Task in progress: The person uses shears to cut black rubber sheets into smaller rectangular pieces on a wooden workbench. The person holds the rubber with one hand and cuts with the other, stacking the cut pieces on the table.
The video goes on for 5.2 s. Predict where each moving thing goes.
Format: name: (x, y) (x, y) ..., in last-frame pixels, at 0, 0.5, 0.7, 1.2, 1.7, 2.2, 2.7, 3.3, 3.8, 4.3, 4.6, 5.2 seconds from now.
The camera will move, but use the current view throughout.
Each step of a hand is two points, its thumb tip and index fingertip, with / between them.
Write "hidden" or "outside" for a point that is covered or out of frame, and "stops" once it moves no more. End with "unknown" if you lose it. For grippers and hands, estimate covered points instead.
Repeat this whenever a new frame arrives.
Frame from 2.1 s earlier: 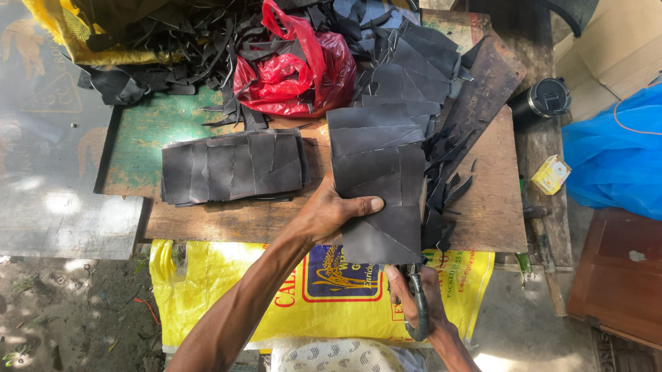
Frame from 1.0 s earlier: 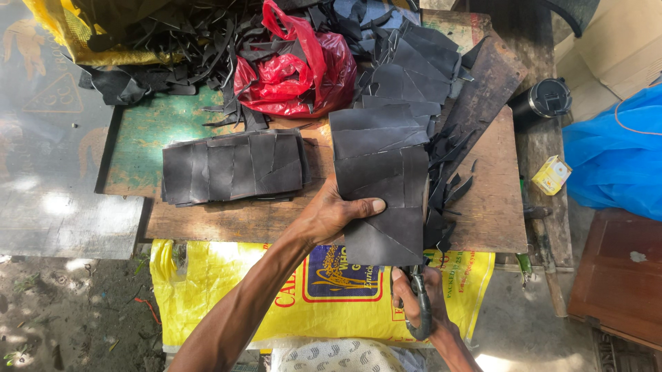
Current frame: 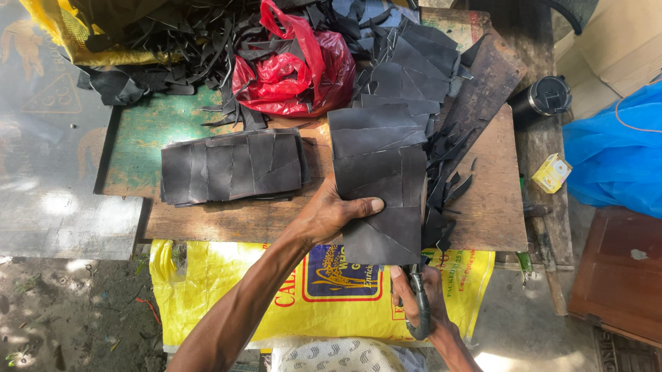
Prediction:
large black-handled shears: (417, 266) (414, 273) (412, 276) (411, 280) (412, 281) (411, 282) (412, 284) (412, 285) (411, 278) (415, 284) (422, 282) (420, 280)
rectangular black patchwork rubber sheet: (379, 186) (377, 191) (375, 201) (374, 204) (376, 204) (376, 204) (378, 206) (376, 207) (373, 204) (376, 210) (383, 215) (381, 215)
left hand: (381, 205)/(384, 176) (375, 214)/(382, 184) (372, 217)/(376, 185) (371, 222)/(374, 192) (375, 224)/(379, 195) (376, 225)/(380, 195) (376, 227)/(382, 199) (374, 227)/(380, 203) (369, 215)/(372, 193) (373, 220)/(378, 198) (377, 227)/(384, 205) (375, 227)/(382, 211)
right hand: (392, 269)/(399, 292) (385, 280)/(387, 282) (380, 293)/(386, 288) (386, 286)/(388, 296) (385, 285)/(393, 304) (384, 290)/(391, 298) (389, 286)/(391, 304) (394, 293)/(399, 309) (393, 294)/(396, 311) (395, 294)/(396, 306) (395, 292)/(398, 297) (398, 296)/(401, 301)

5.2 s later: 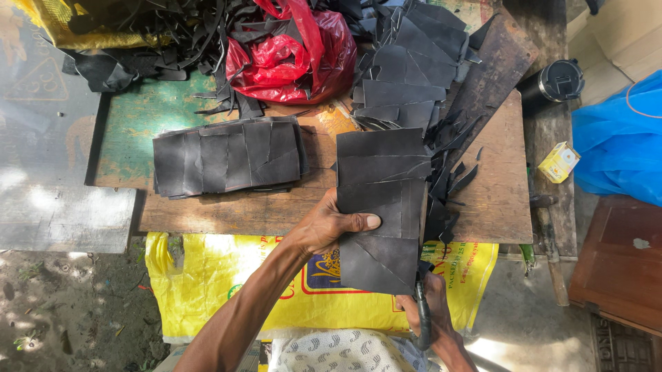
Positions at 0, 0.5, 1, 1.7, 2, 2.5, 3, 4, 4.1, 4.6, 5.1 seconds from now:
rectangular black patchwork rubber sheet: (382, 210) (380, 211) (376, 219) (385, 228) (384, 230) (384, 231) (383, 232) (386, 247) stops
left hand: (375, 222)/(383, 205) (377, 223)/(383, 203) (372, 209)/(377, 191) (380, 206)/(383, 196) (377, 208)/(378, 196) (377, 207)/(378, 198) (377, 208)/(378, 198) (379, 212)/(385, 208) (378, 210)/(383, 209) (377, 206)/(380, 199) (377, 206)/(381, 200)
right hand: (399, 291)/(401, 296) (398, 287)/(403, 299) (397, 294)/(397, 300) (408, 289)/(408, 287) (403, 286)/(407, 283) (404, 286)/(406, 283) (400, 288)/(405, 292) (419, 263)/(406, 276) (406, 278)/(406, 277) (405, 272)/(401, 272) (401, 281)/(403, 283)

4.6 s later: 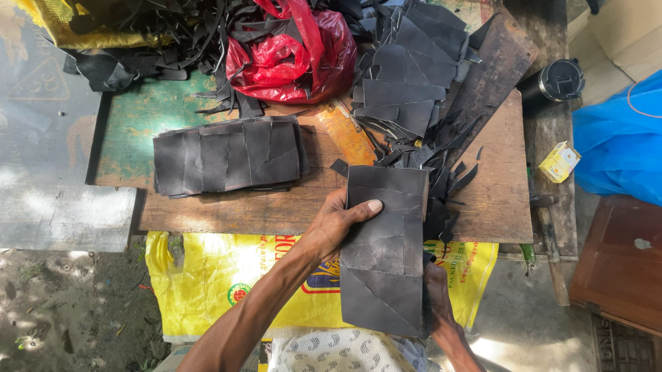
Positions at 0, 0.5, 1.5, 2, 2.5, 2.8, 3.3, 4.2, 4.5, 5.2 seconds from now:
large black-handled shears: (426, 265) (425, 265) (418, 246) (422, 234) (438, 230) (447, 239) (435, 240) (451, 230) (448, 227) (429, 237)
rectangular black patchwork rubber sheet: (385, 249) (383, 249) (342, 231) (223, 149) (230, 158) stops
jagged black patchwork rubber sheet: (411, 68) (411, 68) (411, 68) (411, 68) (411, 68) (411, 68) (442, 58) (417, 123) (392, 127) (394, 131)
left hand: (377, 205)/(380, 198) (377, 205)/(381, 199) (329, 193)/(333, 185) (205, 177)/(178, 150) (354, 220)/(347, 182) (387, 161)/(378, 132) (407, 82)/(404, 31) (410, 156)/(397, 127) (405, 159)/(389, 136) (426, 166)/(416, 145)
right hand: (405, 270)/(401, 270) (402, 280)/(404, 282) (399, 263)/(397, 275) (405, 256)/(406, 263) (415, 249)/(414, 257) (422, 257)/(422, 261) (416, 256)/(415, 257) (420, 241)/(420, 254) (417, 239)/(417, 249) (400, 251)/(404, 254)

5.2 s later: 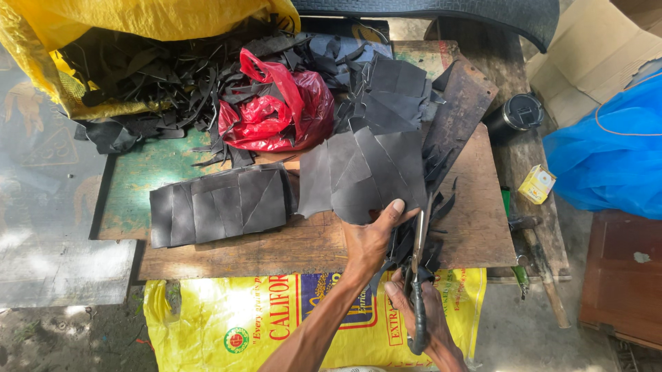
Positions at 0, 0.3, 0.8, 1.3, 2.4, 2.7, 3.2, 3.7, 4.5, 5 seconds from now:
large black-handled shears: (417, 269) (419, 265) (422, 268) (440, 274) (424, 276) (419, 281) (424, 283) (424, 281) (412, 274) (413, 276)
jagged black patchwork rubber sheet: (363, 174) (365, 180) (366, 180) (383, 174) (374, 172) (378, 173) (385, 173) (378, 204) stops
left hand: (399, 202)/(390, 182) (404, 208)/(396, 188) (405, 208)/(400, 191) (368, 200)/(363, 196) (366, 213)/(362, 198) (368, 209)/(368, 204) (374, 172)/(370, 166) (361, 218)/(367, 200) (355, 227)/(361, 199) (356, 228)/(361, 198)
right hand: (389, 285)/(394, 287) (391, 280)/(395, 283) (403, 284)/(405, 305) (417, 285)/(416, 304) (397, 292)/(402, 306) (397, 298)/(397, 300) (401, 298)/(401, 300) (400, 298)/(399, 301) (388, 287)/(392, 288) (389, 287)/(392, 292)

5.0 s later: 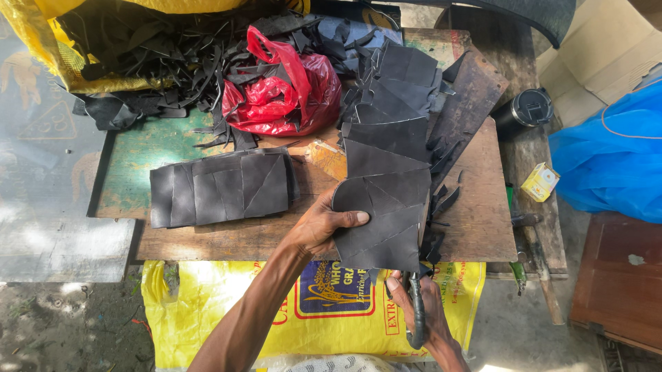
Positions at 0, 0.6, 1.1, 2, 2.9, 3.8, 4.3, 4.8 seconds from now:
large black-handled shears: (417, 269) (418, 270) (418, 271) (420, 277) (426, 277) (421, 283) (429, 277) (426, 280)
jagged black patchwork rubber sheet: (383, 194) (385, 195) (384, 195) (383, 201) (389, 222) (382, 231) (389, 247) (386, 248)
left hand: (363, 218)/(369, 188) (349, 195)/(367, 184) (366, 217)/(372, 187) (358, 216)/(369, 186) (369, 223)/(378, 188) (365, 220)/(374, 186) (375, 234)/(384, 206) (371, 236)/(380, 205)
right hand: (392, 279)/(394, 284) (397, 280)/(397, 280) (399, 283)/(397, 286) (401, 294)/(405, 307) (402, 293)/(405, 295) (405, 314)/(411, 311) (412, 286)/(405, 291) (410, 291)/(408, 300)

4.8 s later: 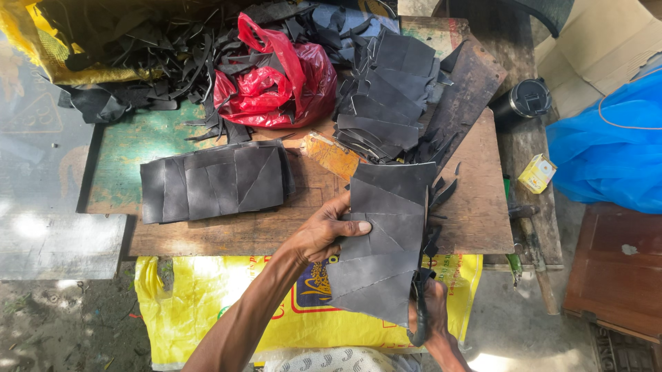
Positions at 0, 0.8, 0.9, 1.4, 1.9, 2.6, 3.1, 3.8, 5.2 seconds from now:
large black-handled shears: (422, 272) (430, 267) (428, 270) (454, 250) (463, 195) (463, 239) (421, 269) (416, 264) (428, 253)
jagged black patchwork rubber sheet: (383, 241) (386, 255) (385, 255) (373, 242) (372, 178) (369, 177) (363, 179) (362, 175) (367, 178)
left hand: (368, 229)/(377, 197) (375, 237)/(383, 199) (373, 239)/(383, 199) (368, 232)/(394, 200) (396, 232)/(396, 224) (395, 201)/(392, 181) (393, 201)/(382, 179) (394, 201)/(392, 180) (393, 208)/(390, 191)
right hand: (406, 283)/(404, 292) (413, 290)/(408, 292) (409, 283)/(408, 299) (430, 256)/(426, 273) (427, 204)/(426, 214) (425, 252)/(422, 251) (395, 287)/(393, 282) (390, 282)/(394, 281) (400, 268)/(399, 272)

